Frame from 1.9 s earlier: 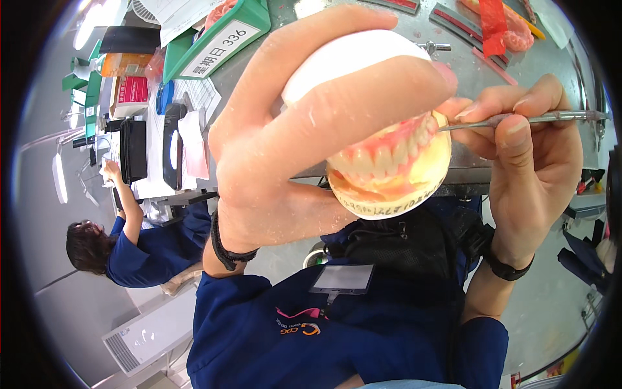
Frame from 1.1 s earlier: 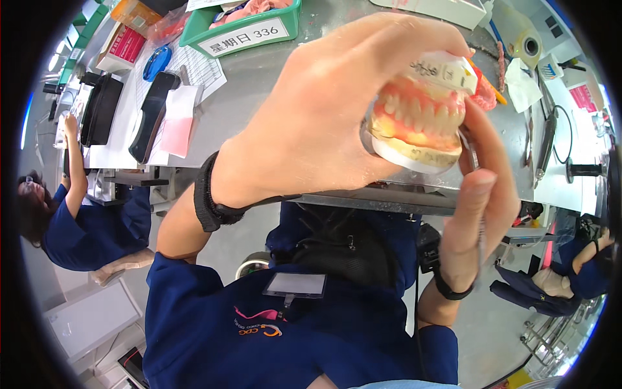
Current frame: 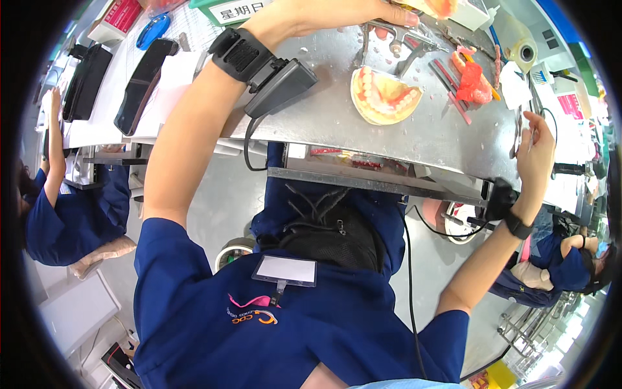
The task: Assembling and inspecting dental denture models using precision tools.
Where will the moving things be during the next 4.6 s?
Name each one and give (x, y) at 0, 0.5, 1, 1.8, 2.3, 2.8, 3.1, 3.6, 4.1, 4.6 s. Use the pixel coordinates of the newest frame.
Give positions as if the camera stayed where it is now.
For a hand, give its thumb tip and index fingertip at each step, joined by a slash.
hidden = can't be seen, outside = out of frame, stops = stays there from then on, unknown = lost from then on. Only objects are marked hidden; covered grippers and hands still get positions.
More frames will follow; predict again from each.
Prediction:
denture models on metal articulator: (397, 63) (402, 34) (401, 28) (393, 60) (396, 63) (385, 65) (393, 64) (393, 64) (387, 67) (384, 78)
black and silver gas torch: (571, 169) (571, 169) (571, 169) (511, 165) (468, 139) (514, 196) (467, 184) (470, 190) (470, 195) (470, 162)
left hand: (414, 24)/(421, 9) (398, 4)/(397, 8) (396, 8)/(395, 8) (412, 30)/(423, 21) (415, 32)/(423, 21) (411, 4)/(402, 11) (410, 1)/(392, 13) outside/(392, 9) (401, 4)/(388, 9) (416, 11)/(427, 4)
right hand: (527, 131)/(527, 116) (569, 156)/(569, 172) (568, 152)/(569, 166) (541, 129)/(492, 151) (487, 94)/(445, 130) (522, 199)/(508, 189) (446, 202)/(471, 174) (418, 237)/(477, 180) (426, 228)/(477, 186) (503, 119)/(458, 145)

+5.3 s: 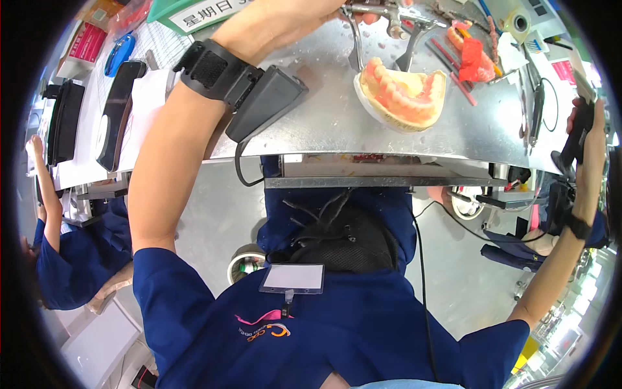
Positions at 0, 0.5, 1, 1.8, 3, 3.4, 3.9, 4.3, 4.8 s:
denture models on metal articulator: (397, 63) (453, 23) (454, 183) (435, 98) (404, 81) (409, 83) (411, 76) (370, 84) (364, 86)
metal wax carving tool: (523, 112) (523, 112) (523, 112) (523, 112) hidden (508, 83) (511, 80) (513, 78) (519, 94)
black and silver gas torch: (579, 122) (576, 144) (587, 145) stops
left hand: outside outside (458, 225)/(422, 205) (427, 118)/(386, 39) (364, 138)/(461, 25) (375, 120)/(485, 43) (388, 123)/(464, 40) (351, 136)/(372, 29) (358, 148)/(322, 29)
right hand: (591, 103)/(573, 104) (590, 144)/(584, 146) (544, 91)/(474, 56) (514, 79)/(448, 27) (522, 81)/(514, 59) (534, 92)/(510, 104) (510, 91)/(515, 52) (544, 71)/(532, 68) unknown

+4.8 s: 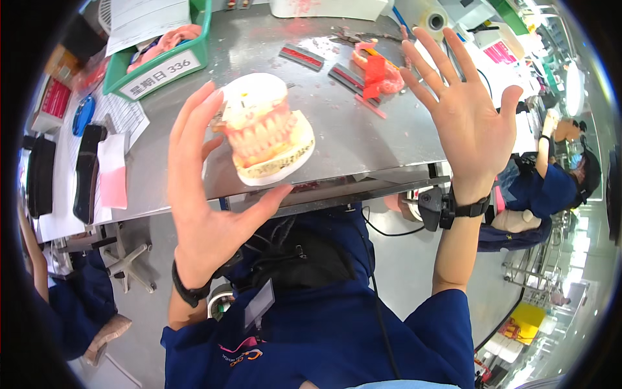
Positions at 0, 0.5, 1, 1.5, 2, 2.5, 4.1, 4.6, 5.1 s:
denture models on metal articulator: (264, 131) (264, 131) (264, 131) (265, 99) (249, 115) (245, 120) (234, 66) (251, 107) (228, 120)
metal wax carving tool: (438, 94) (444, 109) (444, 109) (444, 109) (446, 108) (381, 143) hidden (353, 165) (302, 174)
white paper tissue: (432, 59) (432, 59) (434, 59) (427, 50) (281, 63) stops
left hand: (274, 182)/(221, 96) (314, 219)/(280, 159) (286, 204)/(267, 198) (269, 139)/(283, 65) (272, 150)/(248, 102) (215, 134)/(169, 83) (245, 91)/(215, 65) (245, 151)/(201, 67) (221, 173)/(226, 92)
right hand: (526, 77)/(441, 36) (514, 177)/(410, 62) (451, 79)/(448, 70) (482, 84)/(485, 78) (467, 79)/(456, 79) (369, 168)/(376, 129) (345, 57)/(344, 58) (284, 132)/(325, 68) (233, 149)/(270, 71)

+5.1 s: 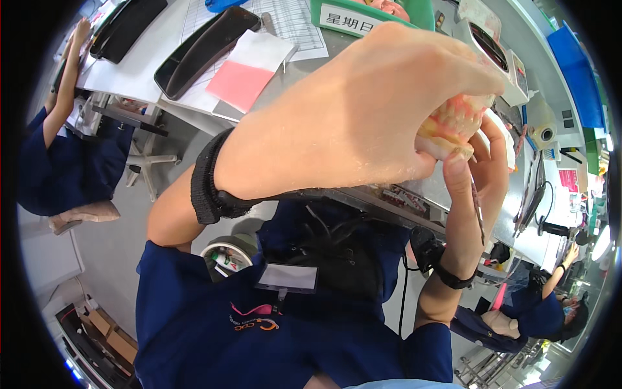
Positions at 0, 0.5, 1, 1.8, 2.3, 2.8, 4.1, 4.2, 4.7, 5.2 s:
denture models on metal articulator: (455, 124) (439, 114) (433, 140) (429, 141) (430, 135) (433, 137) stops
metal wax carving tool: (476, 199) (456, 182) (479, 142) (463, 166) (461, 156) hidden hidden (469, 164) (464, 168) (465, 174)
left hand: (433, 159)/(476, 110) (460, 171)/(524, 78) (416, 159)/(441, 144) (395, 149)/(417, 154) (395, 151)/(420, 152) (402, 155)/(422, 148) stops
right hand: (448, 149)/(475, 109) (420, 155)/(468, 118) (504, 175)/(500, 161) (472, 172)/(482, 170) (474, 181)/(484, 176) unknown

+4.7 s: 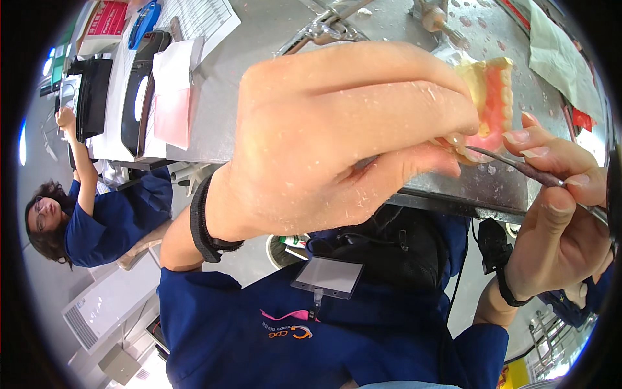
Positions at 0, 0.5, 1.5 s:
metal wax carving tool: (542, 177) (541, 188) (516, 181)
left hand: (420, 142)/(452, 128) (423, 142)/(449, 129) (407, 139)/(453, 135)
right hand: (561, 203)/(571, 175) (562, 192)/(570, 167) (451, 181)/(511, 46)

